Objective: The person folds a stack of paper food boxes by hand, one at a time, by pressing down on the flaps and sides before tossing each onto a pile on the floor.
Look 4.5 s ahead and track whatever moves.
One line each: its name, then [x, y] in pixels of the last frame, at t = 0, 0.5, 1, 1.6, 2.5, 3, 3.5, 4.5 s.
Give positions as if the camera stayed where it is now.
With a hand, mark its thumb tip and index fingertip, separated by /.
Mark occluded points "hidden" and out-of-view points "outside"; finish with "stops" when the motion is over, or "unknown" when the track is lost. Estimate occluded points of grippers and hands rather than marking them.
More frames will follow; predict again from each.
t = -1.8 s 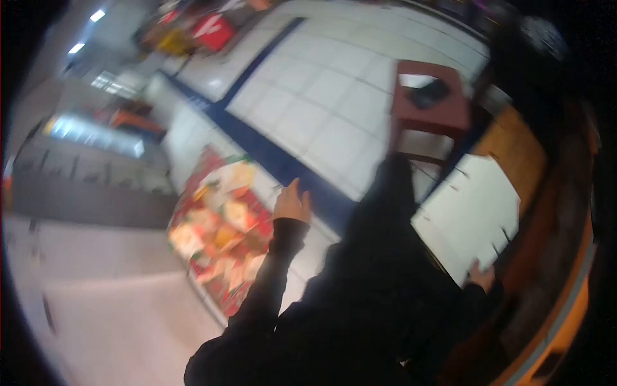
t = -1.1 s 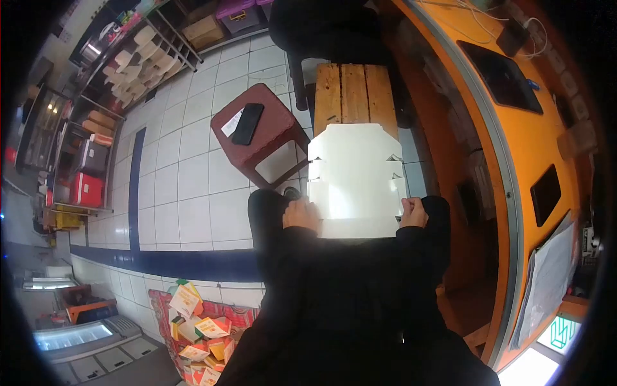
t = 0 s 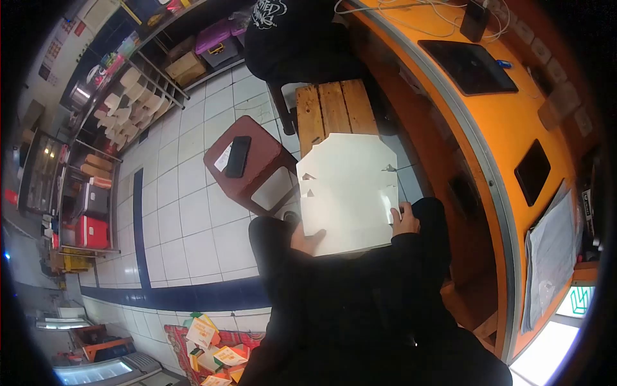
white paper food box with orange and green print: [349, 193] [342, 191] [347, 190] [338, 187] [348, 182] [323, 198] [309, 196] [322, 195]
left hand: [321, 229]/[316, 218] [321, 229]/[312, 218] [323, 220]/[321, 207] [363, 200]/[364, 202] [305, 205]/[300, 194] [314, 220]/[319, 213] [320, 207]/[317, 208] [295, 205]/[300, 207]
right hand: [391, 209]/[400, 206] [387, 209]/[394, 201] [375, 228]/[375, 207] [387, 224]/[393, 209] [382, 214]/[385, 210] [383, 213]/[384, 206] [343, 260]/[341, 249] [339, 242]/[341, 233]

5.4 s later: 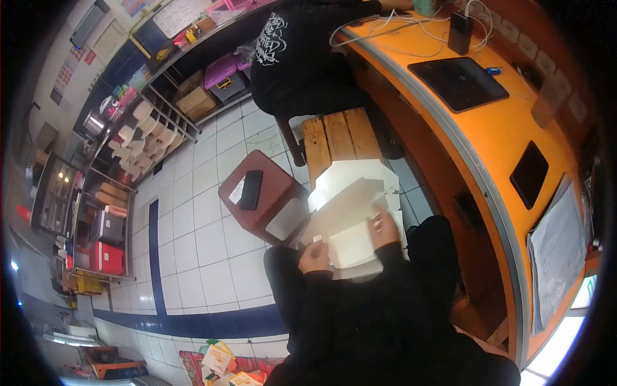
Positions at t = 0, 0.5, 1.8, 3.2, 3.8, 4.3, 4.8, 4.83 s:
left hand: [324, 243]/[320, 240] [377, 232]/[369, 232] [327, 270]/[326, 264] [318, 239]/[308, 235] [326, 249]/[313, 245] [328, 252]/[313, 245] [339, 258]/[325, 241] [342, 261]/[329, 243]
right hand: [367, 218]/[374, 205] [376, 212]/[381, 216] [373, 257]/[380, 253] [394, 238]/[404, 223] [400, 235]/[406, 227] [404, 225]/[406, 218] [382, 238]/[386, 225] [380, 242]/[383, 227]

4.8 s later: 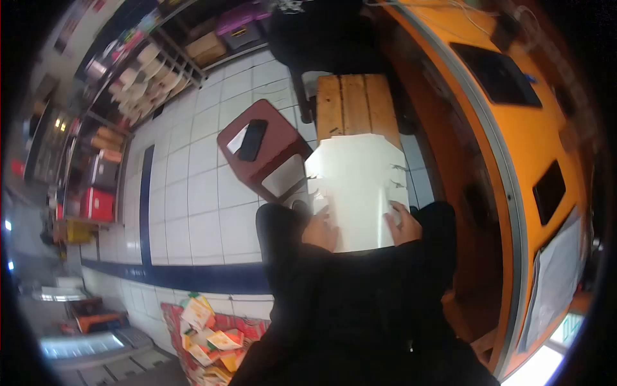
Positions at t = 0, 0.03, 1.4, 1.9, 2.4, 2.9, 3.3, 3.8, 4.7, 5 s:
white paper food box with orange and green print: [356, 192] [354, 192] [360, 182] [344, 192] [339, 188] [340, 177] [352, 184] [353, 189] [357, 197] [353, 195]
left hand: [338, 226]/[326, 206] [341, 230]/[330, 209] [383, 226]/[384, 211] [318, 208]/[327, 208] [332, 205]/[327, 204] [344, 200]/[340, 198] [329, 204]/[335, 199] [323, 201]/[320, 198] [327, 211]/[323, 216] [370, 207]/[359, 204]
right hand: [388, 214]/[394, 200] [385, 218]/[390, 203] [391, 220]/[396, 215] [398, 219]/[400, 214] [390, 226]/[399, 211] [363, 232]/[369, 235] [357, 230]/[364, 229] [341, 226]/[345, 219] [389, 182]/[397, 169] [394, 177]/[398, 180]

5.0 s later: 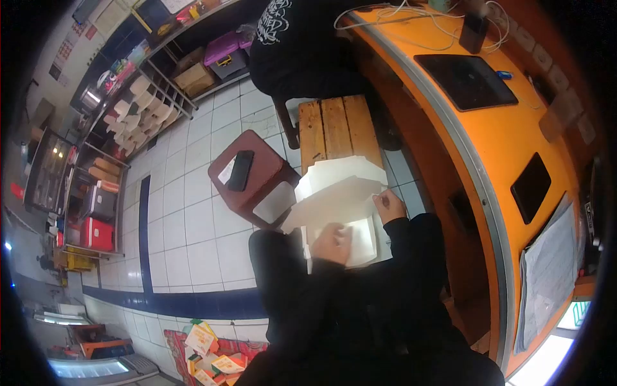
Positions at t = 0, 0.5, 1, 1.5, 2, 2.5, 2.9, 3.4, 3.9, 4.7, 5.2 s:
white paper food box with orange and green print: [335, 217] [336, 217] [336, 228] [308, 214] hidden hidden hidden hidden hidden hidden hidden
left hand: [351, 228]/[341, 226] [363, 220]/[366, 228] [330, 246]/[328, 237] [296, 256]/[292, 255] [209, 344]/[195, 347] [301, 245]/[289, 242] [313, 243]/[300, 238] [316, 242]/[298, 233] [319, 242]/[306, 232] [364, 227]/[359, 224] [359, 224]/[363, 222]
right hand: [374, 196]/[379, 198] [364, 211]/[371, 215] [365, 247]/[366, 233] [352, 242]/[348, 223] [379, 226]/[387, 205] [378, 229]/[396, 212] [382, 233]/[392, 221] [393, 228]/[399, 227] [397, 223]/[397, 221] [378, 247]/[373, 228] [372, 248]/[377, 238]

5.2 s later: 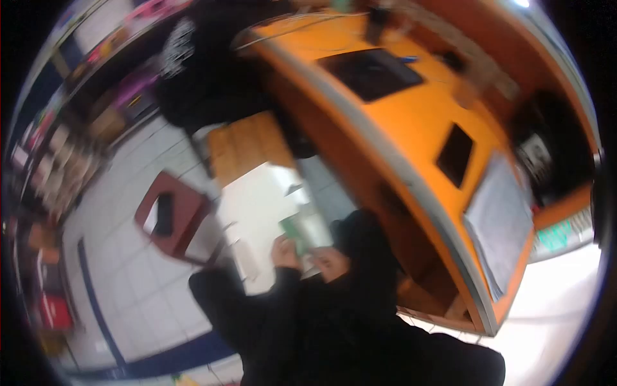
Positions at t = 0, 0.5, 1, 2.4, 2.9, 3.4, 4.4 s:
white paper food box with orange and green print: [265, 224] [274, 218] [258, 230] [256, 227] [264, 236] [270, 239] [275, 235]
left hand: [291, 238]/[294, 235] [306, 248]/[302, 239] [227, 258]/[232, 256] [270, 253]/[262, 253] [240, 255]/[240, 258] [253, 262]/[248, 263] [300, 240]/[298, 244]
right hand: [310, 257]/[312, 246] [309, 247]/[312, 244] [318, 243]/[319, 237] [283, 271]/[288, 271] [271, 275]/[273, 269] [257, 271]/[251, 254] [303, 217]/[310, 219]

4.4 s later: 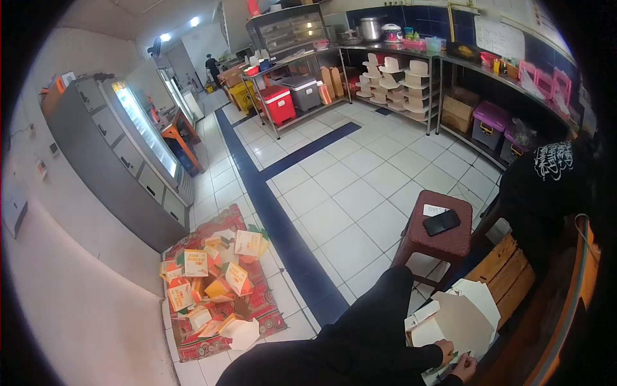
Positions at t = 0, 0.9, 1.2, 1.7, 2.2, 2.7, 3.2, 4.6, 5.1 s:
left hand: [451, 355]/[446, 354] [454, 349]/[448, 349] [446, 345]/[449, 341] [420, 334]/[415, 330] [281, 261]/[277, 256] [430, 316]/[429, 304] [428, 322]/[431, 307] [422, 341]/[435, 322] [459, 354]/[453, 348]
right hand: [467, 351]/[465, 357] [454, 354]/[457, 359] [447, 366]/[465, 357] [431, 367]/[436, 365] [451, 366]/[468, 371] [449, 369]/[461, 372] [463, 372]/[460, 375] [436, 355]/[449, 354] [447, 362]/[460, 363]

